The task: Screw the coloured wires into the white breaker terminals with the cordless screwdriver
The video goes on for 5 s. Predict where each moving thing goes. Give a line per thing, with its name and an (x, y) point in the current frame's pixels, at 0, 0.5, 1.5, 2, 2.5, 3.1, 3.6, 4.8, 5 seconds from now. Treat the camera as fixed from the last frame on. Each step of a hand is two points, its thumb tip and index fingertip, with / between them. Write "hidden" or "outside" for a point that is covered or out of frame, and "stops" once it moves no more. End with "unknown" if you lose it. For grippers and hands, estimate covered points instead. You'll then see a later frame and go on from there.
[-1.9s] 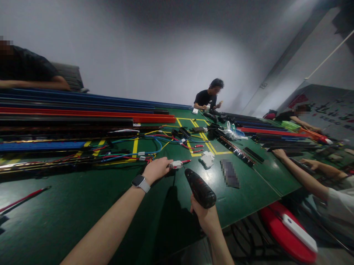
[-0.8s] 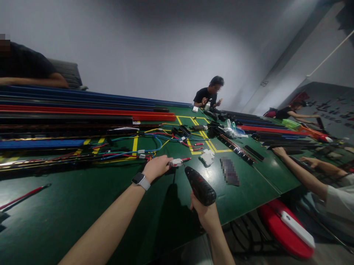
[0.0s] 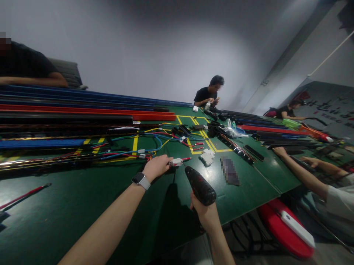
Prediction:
right hand: (192, 192)/(193, 205) (192, 192)/(192, 203) (191, 192)/(192, 202) (192, 192)/(191, 200) (192, 193)/(192, 202) (192, 192)/(191, 198) (192, 192)/(191, 199) (192, 193)/(193, 204) (192, 192)/(192, 201)

